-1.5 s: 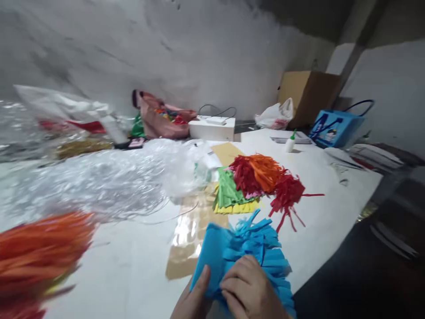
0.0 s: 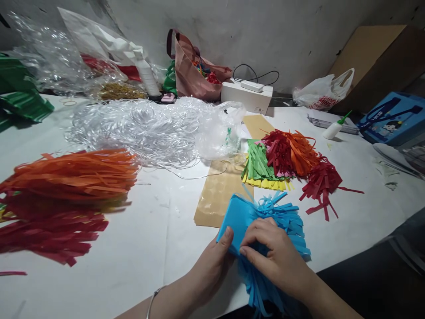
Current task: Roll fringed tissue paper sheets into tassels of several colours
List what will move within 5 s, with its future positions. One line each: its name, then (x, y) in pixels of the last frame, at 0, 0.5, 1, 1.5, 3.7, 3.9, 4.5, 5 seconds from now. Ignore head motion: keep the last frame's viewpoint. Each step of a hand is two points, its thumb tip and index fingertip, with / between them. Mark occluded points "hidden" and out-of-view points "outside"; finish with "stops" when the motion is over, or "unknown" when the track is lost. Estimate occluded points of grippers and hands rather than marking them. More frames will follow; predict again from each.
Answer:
stack of blue fringed tissue sheets: (261, 233) (262, 233) (262, 233) (262, 245) (292, 148) stops
single blue fringed tissue sheet: hidden hidden hidden (250, 215) hidden (325, 278) (183, 231) (206, 242)
left hand: (230, 224)/(253, 227) (230, 226)/(253, 229) (230, 226)/(252, 228) (245, 235)/(253, 228) (342, 257)/(356, 206) (287, 292)/(286, 276) (93, 235)/(126, 207) (222, 306)/(241, 296)
right hand: (242, 248)/(245, 256) (241, 255)/(246, 257) (245, 246)/(251, 254) (255, 228)/(248, 237) unknown

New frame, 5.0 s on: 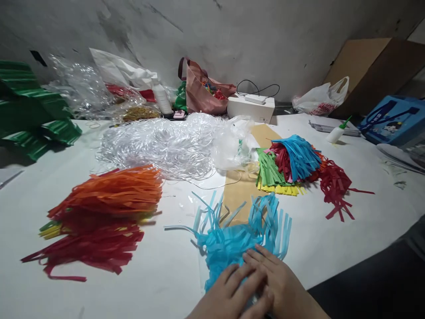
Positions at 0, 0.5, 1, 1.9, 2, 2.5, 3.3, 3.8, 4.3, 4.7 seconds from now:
single blue fringed tissue sheet: (234, 245) (234, 262) (243, 261) (242, 265) (241, 265) (249, 263) (251, 265) (252, 269) stops
left hand: (257, 304)/(274, 293) (173, 280)/(187, 271) (258, 305)/(266, 287) unknown
right hand: (255, 278)/(242, 267) (271, 288)/(254, 278) (281, 291)/(261, 282) (279, 297)/(265, 290) (283, 302)/(269, 294) (281, 288)/(271, 290) (279, 287)/(272, 295) (285, 287)/(271, 282) (283, 291)/(266, 284) (275, 283)/(267, 286)

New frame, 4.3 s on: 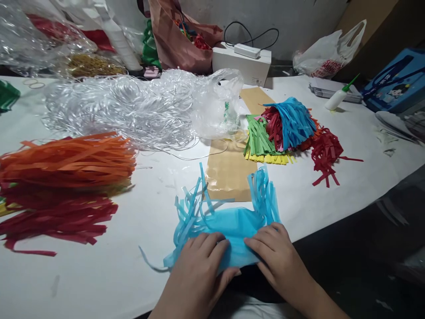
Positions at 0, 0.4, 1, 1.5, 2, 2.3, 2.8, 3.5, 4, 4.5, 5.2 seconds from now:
single blue fringed tissue sheet: (232, 234) (233, 234) (234, 228) (233, 225) (224, 229) (230, 226) (231, 228) (234, 227) (234, 223) (236, 220) (232, 223)
left hand: (233, 266)/(231, 250) (216, 249)/(229, 251) (215, 219)/(215, 225) (214, 216)/(214, 225) (165, 225)/(176, 214) (201, 251)/(219, 237) (196, 237)/(212, 223) (217, 230)/(226, 229) (213, 214)/(210, 226) (214, 209)/(210, 222) (223, 222)/(228, 226)
right hand: (261, 250)/(245, 246) (254, 244)/(246, 247) (251, 214)/(254, 224) (247, 239)/(240, 237) (253, 234)/(243, 232) (254, 235)/(243, 232) (248, 233)/(244, 235) (254, 228)/(245, 225) (257, 212)/(257, 221) (260, 205)/(257, 207) (241, 220)/(240, 228)

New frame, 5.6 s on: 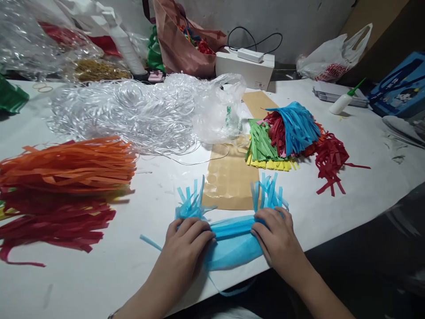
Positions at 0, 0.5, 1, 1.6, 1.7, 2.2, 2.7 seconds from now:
left hand: (209, 235)/(215, 240) (208, 224)/(208, 231) (218, 232)/(223, 235) (213, 230)/(218, 236) (211, 229)/(216, 236) (210, 224)/(214, 230) (217, 221)/(219, 229)
right hand: (258, 227)/(253, 231) (254, 214)/(256, 223) (234, 229)/(236, 238) (246, 227)/(243, 234) (254, 224)/(248, 229) (254, 218)/(251, 223) (241, 224)/(238, 230)

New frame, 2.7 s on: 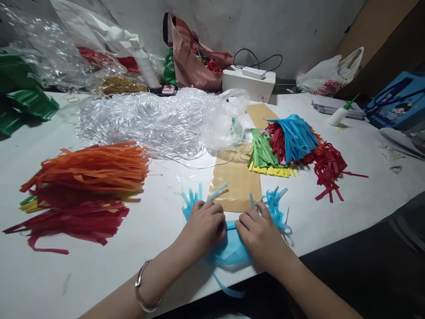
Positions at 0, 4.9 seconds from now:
single blue fringed tissue sheet: (232, 234) (267, 220)
left hand: (221, 222)/(223, 229) (255, 225)/(248, 219)
right hand: (243, 224)/(240, 230) (267, 233)/(258, 239)

